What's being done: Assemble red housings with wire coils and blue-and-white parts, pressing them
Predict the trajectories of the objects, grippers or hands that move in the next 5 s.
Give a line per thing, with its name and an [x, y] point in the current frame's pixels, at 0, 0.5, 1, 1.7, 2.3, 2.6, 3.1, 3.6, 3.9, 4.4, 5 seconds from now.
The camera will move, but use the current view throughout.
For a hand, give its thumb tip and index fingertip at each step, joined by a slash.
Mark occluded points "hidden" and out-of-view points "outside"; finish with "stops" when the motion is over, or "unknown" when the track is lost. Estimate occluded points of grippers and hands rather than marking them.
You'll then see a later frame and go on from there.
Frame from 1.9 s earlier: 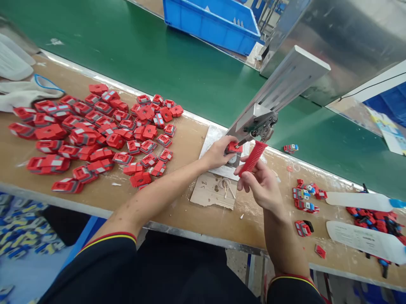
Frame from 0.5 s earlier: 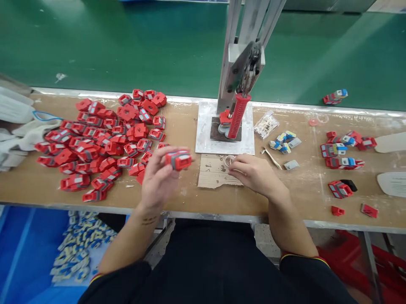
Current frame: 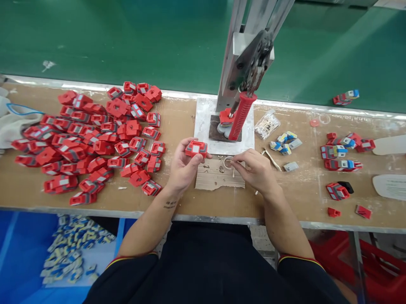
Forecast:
red plastic housing: [197, 149] [216, 169] [216, 170] [218, 171] [211, 166] [214, 167] [216, 168] [215, 168] [215, 168] [215, 168] [208, 162]
cotton swab: [233, 162] [235, 168] [229, 166] [234, 170] [236, 162] [236, 167] [229, 171] [232, 169] [231, 169] [234, 168] hidden
left hand: [202, 157]/[196, 142] [228, 181]/[220, 164] [227, 182]/[220, 164] [229, 182]/[222, 167] [222, 174]/[213, 162] [223, 171]/[218, 164] [224, 174]/[220, 166] [222, 171]/[219, 166] [222, 171]/[220, 166] [222, 170]/[220, 165] [219, 168]/[210, 159]
right hand: [232, 161]/[231, 165] [243, 168]/[252, 168] [235, 167]/[244, 169] [243, 170]/[250, 174] [235, 162]/[237, 166] [243, 166]/[252, 169] [232, 170]/[241, 173] [236, 167]/[245, 171] [234, 169]/[242, 173] [236, 167]/[244, 170] [267, 159]/[270, 154]

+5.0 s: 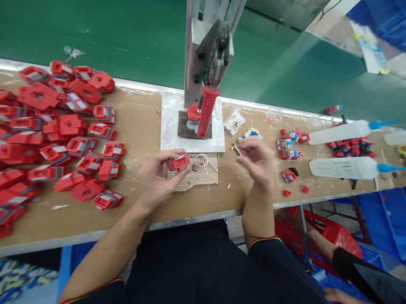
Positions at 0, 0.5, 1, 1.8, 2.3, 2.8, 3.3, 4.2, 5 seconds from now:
red press lever handle: [207, 112] [207, 112] [207, 112] [207, 112] [207, 112] [207, 112] [233, 131] outside hidden
red housing with blue-and-white part fitted: [193, 115] [193, 115] [193, 115] [193, 115] [193, 115] [193, 115] [193, 115] [241, 95] [242, 74]
red plastic housing: [178, 162] [173, 159] [179, 164] [172, 170] [199, 203] [202, 200] [175, 137] [150, 104] [190, 112]
blue-and-white plastic part: [260, 158] [265, 157] [204, 169] [177, 171] [204, 219] [208, 213] [191, 174] [166, 116] [191, 125]
left hand: [190, 167]/[180, 159] [188, 170]/[175, 155] [192, 171]/[189, 151] [191, 176]/[189, 161] [207, 223]/[193, 190] [205, 214]/[199, 195] [179, 141]/[199, 110] [164, 124]/[164, 98] [191, 124]/[196, 107]
right hand: [235, 154]/[238, 150] [255, 161]/[262, 150] [205, 175]/[202, 153] [190, 175]/[172, 181] [221, 184]/[191, 197] [242, 176]/[215, 173] [318, 182]/[239, 164] [234, 98]/[233, 86] unknown

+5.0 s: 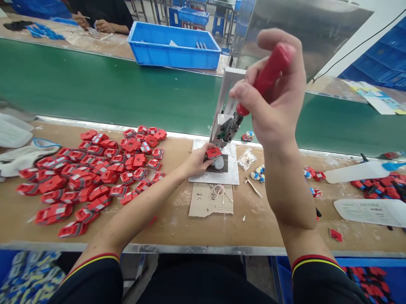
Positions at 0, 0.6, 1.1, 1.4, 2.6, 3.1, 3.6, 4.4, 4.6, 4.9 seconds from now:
red press lever handle: [266, 78] [240, 167] [237, 167] [237, 168] [235, 164] [230, 154] [225, 155] stops
red plastic housing: [157, 178] [157, 178] [157, 178] [157, 178] [157, 178] [157, 178] [157, 178] [205, 179] [207, 182] [213, 191]
cotton swab: hidden hidden hidden hidden hidden hidden hidden [224, 189] [232, 187] [227, 191]
left hand: [213, 160]/[216, 149] [216, 161]/[221, 150] [215, 160]/[222, 149] [216, 160]/[222, 149] [217, 160]/[222, 149] [217, 160]/[223, 150] [161, 186]/[160, 178] [206, 187]/[198, 173] [209, 191]/[203, 178] [218, 202]/[214, 189]
right hand: [231, 81]/[246, 43] [217, 176]/[215, 178] [220, 173]/[217, 180] [222, 172]/[219, 180] [220, 169]/[220, 180] [213, 172]/[215, 169] [232, 188]/[233, 187] [223, 188]/[221, 192] [232, 186]/[235, 189] [232, 189]/[237, 193]

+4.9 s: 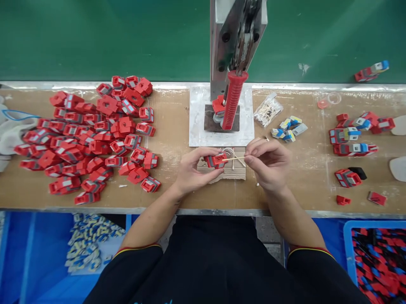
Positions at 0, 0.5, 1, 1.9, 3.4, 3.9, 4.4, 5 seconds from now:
red plastic housing: [216, 160] [216, 162] [212, 158] [215, 159] [199, 147] [201, 147] [210, 157] [215, 161]
blue-and-white plastic part: [289, 136] [289, 136] [289, 136] [289, 136] [298, 132] [299, 130] [268, 154] [244, 163]
left hand: [225, 170]/[220, 155] [225, 171]/[220, 156] [221, 167]/[216, 154] [222, 165]/[220, 157] [203, 156]/[197, 139] [202, 158]/[196, 136] [212, 170]/[213, 143] [210, 167]/[217, 145]
right hand: [244, 156]/[250, 159] [235, 155]/[242, 160] [241, 151]/[245, 156] [230, 161]/[240, 164] [291, 129]/[296, 128] [293, 137]/[299, 123] [264, 168]/[277, 151] [246, 178]/[252, 174]

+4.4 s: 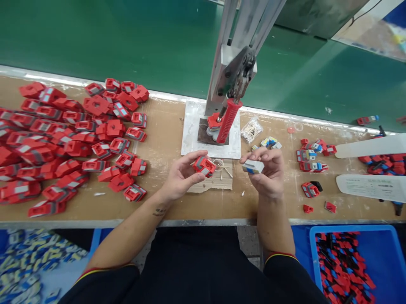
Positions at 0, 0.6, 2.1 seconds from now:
red plastic housing: [204, 166] [208, 170] [229, 185]
blue-and-white plastic part: [253, 166] [234, 174] [234, 198]
left hand: [205, 178]/[207, 154] [203, 176]/[210, 156] [228, 201]/[228, 193]
right hand: [251, 178]/[261, 165] [236, 186]/[242, 183] [244, 180]/[224, 180]

